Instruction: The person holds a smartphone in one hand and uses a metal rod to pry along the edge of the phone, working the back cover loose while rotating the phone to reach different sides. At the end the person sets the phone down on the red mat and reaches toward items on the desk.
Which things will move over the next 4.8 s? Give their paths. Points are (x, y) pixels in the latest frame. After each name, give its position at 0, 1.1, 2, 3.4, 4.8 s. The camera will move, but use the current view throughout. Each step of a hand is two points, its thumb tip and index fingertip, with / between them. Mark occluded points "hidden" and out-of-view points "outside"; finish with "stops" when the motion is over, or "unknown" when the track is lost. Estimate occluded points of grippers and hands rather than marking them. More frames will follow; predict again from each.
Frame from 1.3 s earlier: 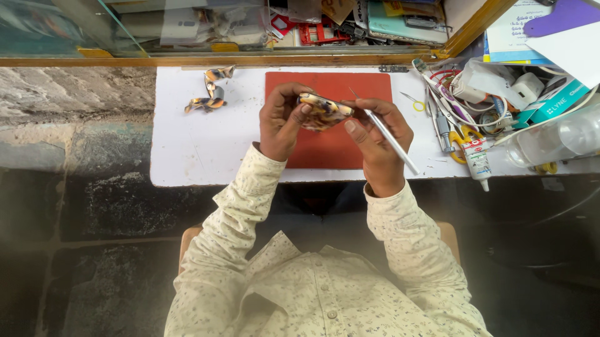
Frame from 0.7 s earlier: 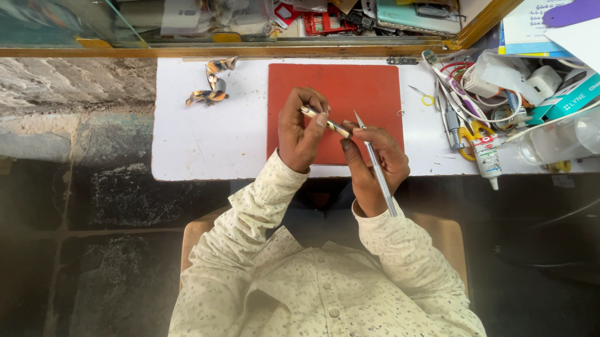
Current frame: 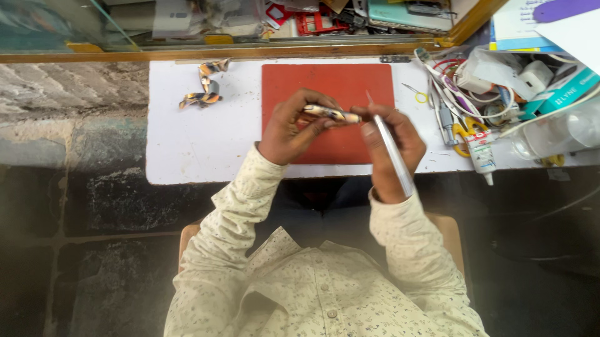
smartphone with patterned back: (331, 115) (330, 106) (332, 91) (346, 97) (308, 115)
silver metal rod with blade tip: (391, 150) (400, 105) (394, 103) (414, 94) (386, 104)
left hand: (328, 120)/(328, 107) (333, 111)/(326, 100) (330, 96)/(354, 81) (349, 108)/(369, 72) (341, 169)/(347, 117)
right hand: (365, 128)/(373, 110) (475, 163)/(474, 167) (385, 123)/(395, 121) (419, 137)/(408, 128) (463, 77)/outside

